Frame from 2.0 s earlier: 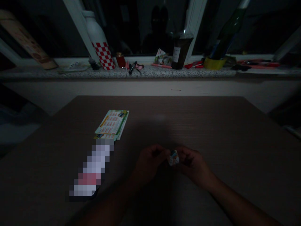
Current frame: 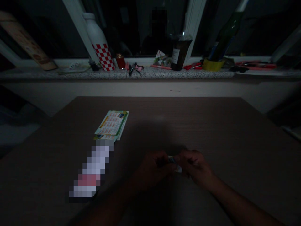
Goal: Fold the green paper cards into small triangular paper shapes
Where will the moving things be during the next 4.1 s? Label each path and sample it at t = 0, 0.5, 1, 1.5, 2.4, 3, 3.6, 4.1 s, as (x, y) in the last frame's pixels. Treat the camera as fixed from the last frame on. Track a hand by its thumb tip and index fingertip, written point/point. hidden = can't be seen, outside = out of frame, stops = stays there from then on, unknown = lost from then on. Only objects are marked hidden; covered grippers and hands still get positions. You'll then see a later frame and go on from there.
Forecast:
small folded paper triangle: (175, 164) (173, 170) (174, 167) (174, 165) (173, 165) (174, 161) (170, 163) (170, 167)
left hand: (177, 165)/(171, 170) (173, 163)/(166, 175) (172, 159)/(174, 174) (171, 157)/(168, 172) (169, 153)/(167, 169) (168, 153)/(166, 168) (169, 156)/(169, 159) (169, 159)/(168, 163)
right hand: (176, 157)/(181, 172) (172, 162)/(177, 176) (174, 162)/(180, 179) (170, 170)/(177, 185) (173, 163)/(177, 183) (175, 166)/(177, 176) (171, 161)/(171, 166) (172, 160)/(172, 168)

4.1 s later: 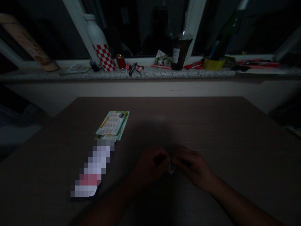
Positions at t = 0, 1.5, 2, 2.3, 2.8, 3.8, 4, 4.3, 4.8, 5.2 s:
small folded paper triangle: (171, 167) (180, 168) (174, 162) (176, 166) (177, 171) (170, 158) stops
left hand: (169, 159)/(169, 163) (179, 166)/(178, 172) (174, 159)/(174, 163) (175, 162)/(175, 166) (177, 166)/(174, 170) (167, 160)/(170, 155) (169, 162)/(173, 162) (171, 162)/(175, 163) (168, 159)/(171, 161) (168, 159)/(169, 163)
right hand: (173, 160)/(173, 168) (178, 151)/(176, 152) (177, 159)/(181, 173) (178, 160)/(181, 176) (179, 154)/(183, 172) (179, 161)/(175, 159) (177, 162)/(173, 159) (175, 164)/(170, 163) (174, 160)/(172, 163) (175, 161)/(170, 163)

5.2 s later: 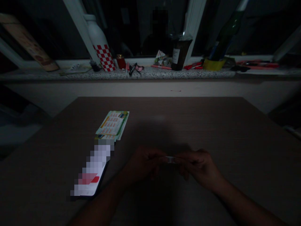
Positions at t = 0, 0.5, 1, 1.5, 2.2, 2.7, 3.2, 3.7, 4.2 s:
small folded paper triangle: (170, 160) (175, 154) (170, 155) (153, 144) (147, 145) (139, 136) (132, 129) stops
green printed paper card: (112, 123) (112, 123) (112, 123) (112, 123) (112, 123) (112, 123) (115, 125) (114, 125) (129, 120)
left hand: (168, 159)/(169, 163) (170, 158)/(172, 158) (170, 157)/(173, 150) (151, 146)/(154, 151) (146, 142)/(149, 147) (137, 134)/(141, 136) (112, 140)/(114, 130) (111, 136)/(113, 138) (128, 129)/(130, 128)
right hand: (174, 161)/(170, 163) (182, 150)/(174, 143) (172, 155)/(168, 145) (156, 147)/(156, 139) (149, 147)/(144, 144) (140, 136)/(138, 139) (132, 128)/(133, 129) (138, 131)/(140, 134) (148, 141)/(148, 129)

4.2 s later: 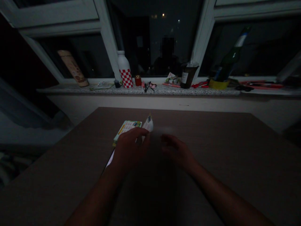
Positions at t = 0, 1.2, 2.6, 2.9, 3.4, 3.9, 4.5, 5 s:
green printed paper card: (146, 129) (188, 165) stops
left hand: (147, 136)/(148, 135) (179, 158)/(179, 163) stops
right hand: (162, 149)/(162, 138) (185, 159)/(184, 156) stops

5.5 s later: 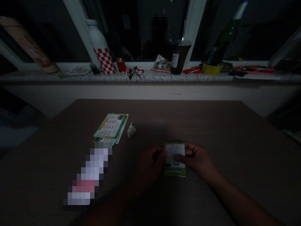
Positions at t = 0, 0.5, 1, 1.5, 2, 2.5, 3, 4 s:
green printed paper card: (175, 159) (166, 158) (165, 158) (165, 158) (164, 158) (170, 144) (169, 151) (165, 149)
left hand: (165, 151)/(166, 155) (158, 149)/(158, 153) (158, 150)/(156, 154) (158, 150)/(156, 153) (157, 149)/(156, 152) (160, 146)/(160, 150) (168, 155)/(169, 151) (153, 142)/(152, 145)
right hand: (174, 156)/(173, 150) (178, 152)/(178, 145) (173, 157)/(171, 153) (177, 164)/(172, 149) (178, 173)/(173, 142) (180, 149)/(179, 149) (177, 156)/(176, 155) (176, 160)/(175, 161)

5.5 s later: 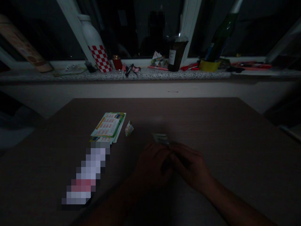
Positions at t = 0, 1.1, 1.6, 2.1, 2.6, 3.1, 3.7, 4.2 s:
green printed paper card: (163, 141) (167, 149) (165, 148) (171, 150) (170, 145) (174, 149) (170, 150) (167, 149)
left hand: (171, 161)/(173, 156) (168, 153)/(165, 156) (151, 143)/(150, 147) (166, 154)/(166, 157) (160, 147)/(159, 148) (161, 156)/(161, 140) (163, 149)/(158, 149) (161, 146)/(158, 141)
right hand: (172, 156)/(167, 151) (173, 156)/(171, 155) (175, 157)/(174, 154) (181, 148)/(182, 149) (182, 143)/(182, 135) (180, 146)/(179, 142) (175, 157)/(176, 151) (180, 146)/(176, 145)

